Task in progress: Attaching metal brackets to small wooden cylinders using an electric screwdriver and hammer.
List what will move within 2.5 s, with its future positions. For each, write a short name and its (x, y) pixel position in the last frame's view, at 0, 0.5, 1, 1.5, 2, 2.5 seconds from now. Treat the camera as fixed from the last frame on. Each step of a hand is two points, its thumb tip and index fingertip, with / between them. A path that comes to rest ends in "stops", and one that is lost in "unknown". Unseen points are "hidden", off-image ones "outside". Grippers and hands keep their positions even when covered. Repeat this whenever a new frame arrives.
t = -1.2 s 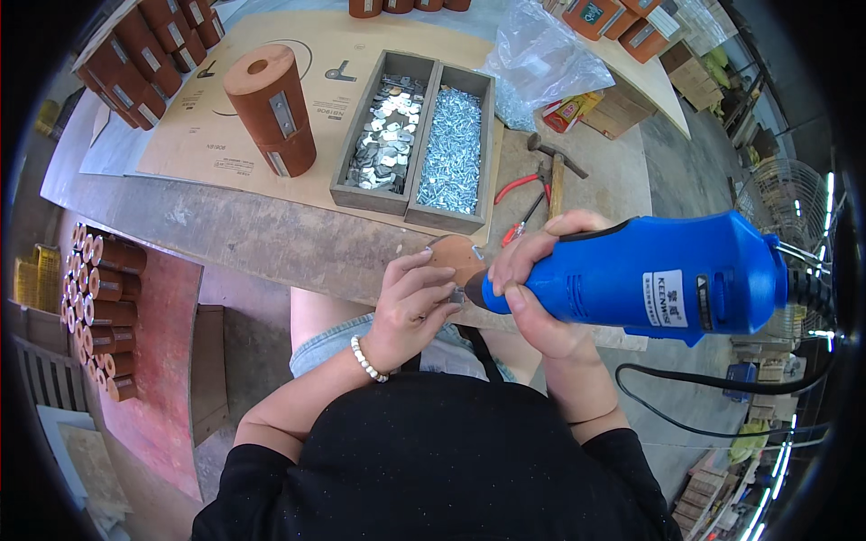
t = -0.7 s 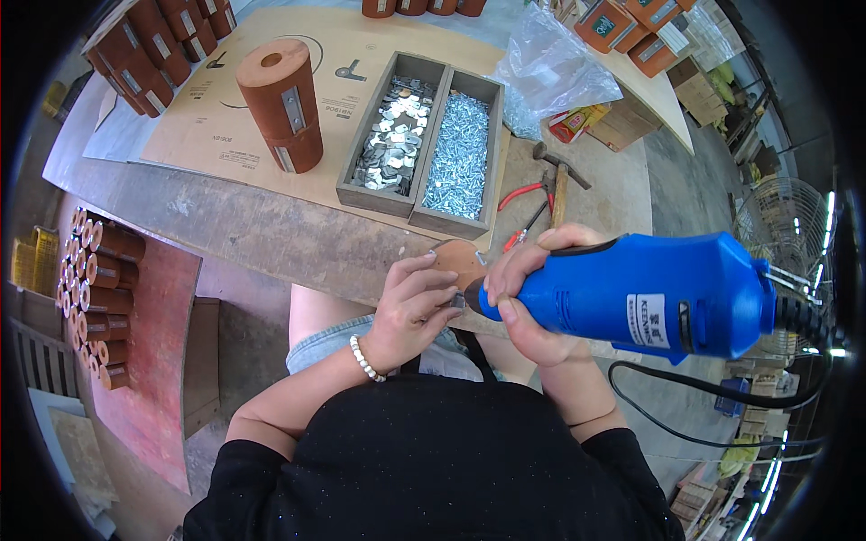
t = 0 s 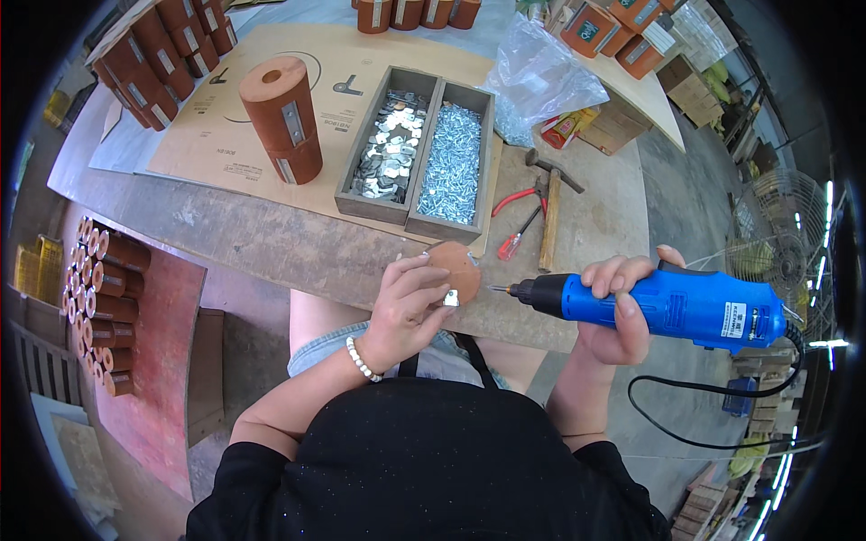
blue electric screwdriver: (656, 303) (657, 325) (654, 333) (638, 318) (665, 330) (685, 356)
brown wooden cylinder with metal brackets: (453, 273) (459, 273) (454, 271) (538, 347) stops
left hand: (446, 311)/(446, 291) (448, 300)/(433, 227) (436, 303)/(454, 209) (411, 186)/(412, 177) (414, 172)/(416, 163) (488, 264)/(487, 270)
right hand: (625, 299)/(670, 237) (624, 324)/(668, 264) (624, 331)/(668, 276) (590, 325)/(635, 279) (626, 339)/(663, 295) (650, 349)/(689, 304)

